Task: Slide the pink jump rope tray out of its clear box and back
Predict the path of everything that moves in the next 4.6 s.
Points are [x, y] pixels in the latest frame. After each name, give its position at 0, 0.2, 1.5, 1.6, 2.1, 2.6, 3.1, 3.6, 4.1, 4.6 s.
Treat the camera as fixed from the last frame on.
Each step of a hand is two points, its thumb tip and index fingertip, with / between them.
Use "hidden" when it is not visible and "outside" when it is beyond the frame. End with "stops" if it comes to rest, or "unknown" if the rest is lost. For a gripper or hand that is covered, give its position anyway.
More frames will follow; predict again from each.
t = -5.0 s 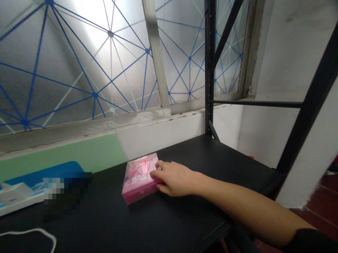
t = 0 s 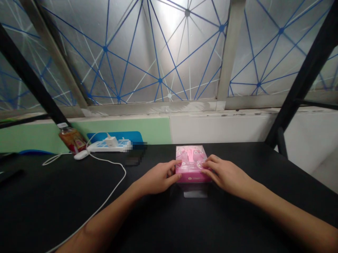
clear plastic box: [192, 163] [193, 164] [191, 147] [192, 147] [189, 150] [189, 150] [189, 150] [189, 150] [189, 149] [188, 153]
white and pink cardboard tray: [192, 169] [193, 170] [202, 214] [199, 207] [199, 207] [199, 207] [199, 207] [200, 201] [201, 202] [199, 207]
pink jump rope: [191, 155] [192, 156] [201, 187] [202, 187] [196, 190] [193, 191] [193, 191] [196, 186] [196, 186] [194, 191]
left hand: [181, 176]/[184, 164] [183, 175]/[185, 166] [186, 149]/[184, 143] [185, 152]/[183, 145] [186, 179]/[184, 174] [182, 182]/[181, 176] [183, 182]/[181, 174] [185, 175]/[184, 167] [180, 166]/[181, 157] [176, 166]/[179, 160]
right hand: [205, 172]/[202, 170] [205, 176]/[204, 173] outside/[208, 251] [222, 218]/[209, 218] [204, 182]/[201, 174] [203, 182]/[200, 176] [201, 184]/[200, 175] [197, 205]/[187, 188] [194, 211]/[186, 195] [192, 227]/[186, 203]

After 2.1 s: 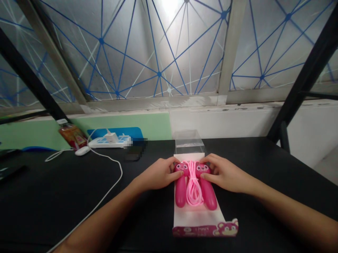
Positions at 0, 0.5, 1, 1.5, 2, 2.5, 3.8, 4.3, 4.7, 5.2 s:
clear plastic box: [189, 143] [189, 143] [189, 143] [189, 143] [187, 142] [186, 146] [194, 153] [192, 152] [194, 156] [193, 158]
white and pink cardboard tray: [198, 200] [198, 200] [198, 200] [199, 195] [200, 196] [198, 200] [196, 179] [194, 174] [194, 171] [193, 163]
pink jump rope: [194, 183] [190, 184] [191, 183] [193, 179] [193, 179] [192, 184] [194, 157] [192, 157] [193, 155] [192, 151]
left hand: [184, 172]/[182, 168] [180, 175]/[178, 169] [181, 175]/[179, 168] [183, 168]/[182, 160] [178, 159]/[179, 151] [174, 159]/[177, 153] [180, 166]/[187, 162] [181, 168]/[182, 163] [185, 173]/[186, 162] [178, 171]/[183, 163]
right hand: [203, 175]/[199, 167] [202, 175]/[198, 169] [199, 177]/[198, 168] [195, 198]/[184, 182] [191, 204]/[183, 188] [190, 220]/[184, 196] [200, 211]/[193, 194] [211, 204]/[194, 199] [207, 175]/[203, 154] [211, 170]/[204, 163]

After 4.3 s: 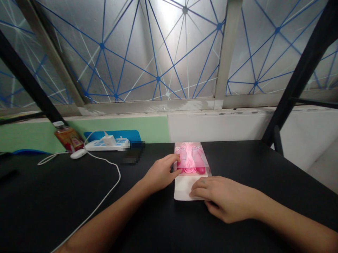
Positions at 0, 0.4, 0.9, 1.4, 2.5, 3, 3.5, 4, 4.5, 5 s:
clear plastic box: [191, 156] [192, 159] [191, 161] [192, 162] [180, 157] [177, 157] [183, 167] [184, 163] [185, 160] [188, 155]
white and pink cardboard tray: [192, 178] [192, 175] [192, 167] [192, 167] [182, 163] [179, 163] [184, 171] [185, 168] [187, 173] [190, 186]
pink jump rope: [190, 160] [191, 158] [190, 155] [191, 155] [181, 151] [178, 151] [183, 159] [185, 156] [185, 159] [189, 165]
left hand: [180, 171]/[181, 167] [183, 176]/[185, 165] [177, 174]/[182, 167] [178, 173]/[182, 168] [172, 170]/[173, 164] [168, 168]/[170, 165] [173, 175]/[175, 174] [172, 175]/[179, 167] [175, 168]/[180, 166] [179, 165]/[180, 159]
right hand: [209, 206]/[192, 202] [204, 178]/[201, 157] [208, 173]/[202, 166] [208, 174]/[204, 167] [196, 168]/[190, 161] [191, 168]/[186, 165] [199, 177]/[193, 172] [202, 175]/[194, 169] [200, 181]/[194, 163] [202, 220]/[192, 226]

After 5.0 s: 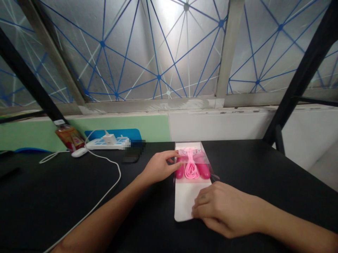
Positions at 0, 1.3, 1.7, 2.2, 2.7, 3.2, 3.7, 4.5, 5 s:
clear plastic box: [191, 155] [188, 148] [188, 148] [188, 148] [188, 148] [189, 148] [192, 156] [192, 156] [191, 159]
white and pink cardboard tray: [193, 187] [197, 208] [197, 208] [197, 208] [198, 204] [202, 208] [199, 187] [194, 183] [192, 173]
pink jump rope: [192, 165] [193, 191] [193, 190] [194, 187] [195, 185] [196, 188] [194, 172] [192, 159] [190, 157]
left hand: [181, 164]/[182, 158] [181, 179]/[181, 174] [178, 182]/[178, 173] [182, 178]/[181, 169] [183, 164]/[182, 158] [178, 161]/[179, 158] [178, 170]/[183, 166] stops
right hand: [206, 223]/[196, 228] [202, 181]/[200, 174] [201, 176]/[198, 169] [199, 183]/[196, 171] [193, 215]/[184, 194] [197, 218]/[188, 199] [193, 188]/[189, 171] [200, 220]/[191, 201] [206, 183]/[196, 172]

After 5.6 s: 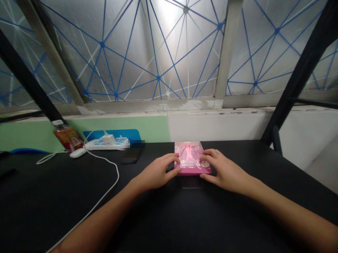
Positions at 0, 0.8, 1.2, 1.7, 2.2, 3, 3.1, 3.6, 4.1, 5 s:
white and pink cardboard tray: [192, 164] [190, 165] [189, 164] [190, 165] [188, 165] [188, 166] [188, 166] [188, 166] [186, 167] [191, 184]
pink jump rope: [189, 153] [189, 152] [188, 151] [190, 153] [187, 152] [186, 153] [186, 152] [186, 152] [184, 154] [188, 162]
left hand: [179, 170]/[182, 166] [175, 169]/[180, 165] [175, 168]/[180, 164] [179, 170]/[181, 167] [178, 170]/[180, 164] [171, 171]/[181, 164] [173, 171]/[182, 163] [175, 165]/[181, 164] [173, 166]/[178, 164] [178, 161]/[179, 155]
right hand: [203, 176]/[199, 162] [207, 170]/[200, 163] [201, 185]/[197, 174] [205, 171]/[199, 164] [202, 169]/[196, 163] [205, 172]/[195, 163] [202, 171]/[196, 164] [201, 173]/[196, 164] [199, 169]/[195, 168] [206, 213]/[195, 218]

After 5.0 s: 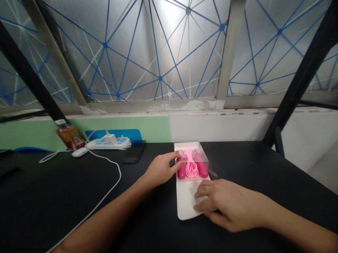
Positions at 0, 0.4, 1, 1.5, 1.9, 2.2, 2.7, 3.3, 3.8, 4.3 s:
white and pink cardboard tray: [194, 186] [197, 214] [197, 210] [197, 210] [197, 210] [197, 210] [201, 204] [202, 215] [197, 188] [196, 198]
pink jump rope: [192, 164] [196, 191] [199, 189] [191, 192] [190, 193] [192, 192] [198, 188] [197, 195] [193, 174] [195, 171]
left hand: [181, 163]/[183, 157] [179, 157]/[181, 151] [185, 181]/[186, 170] [178, 183]/[177, 174] [177, 184]/[176, 174] [182, 183]/[180, 172] [186, 169]/[184, 166] [178, 164]/[181, 160] [178, 171]/[184, 166] [177, 171]/[184, 168]
right hand: [210, 216]/[200, 221] outside [207, 179]/[204, 168] [198, 182]/[196, 175] [196, 183]/[194, 175] [193, 201]/[189, 180] [195, 215]/[186, 195] [198, 228]/[187, 205] [191, 194]/[189, 167] outside/[196, 235]

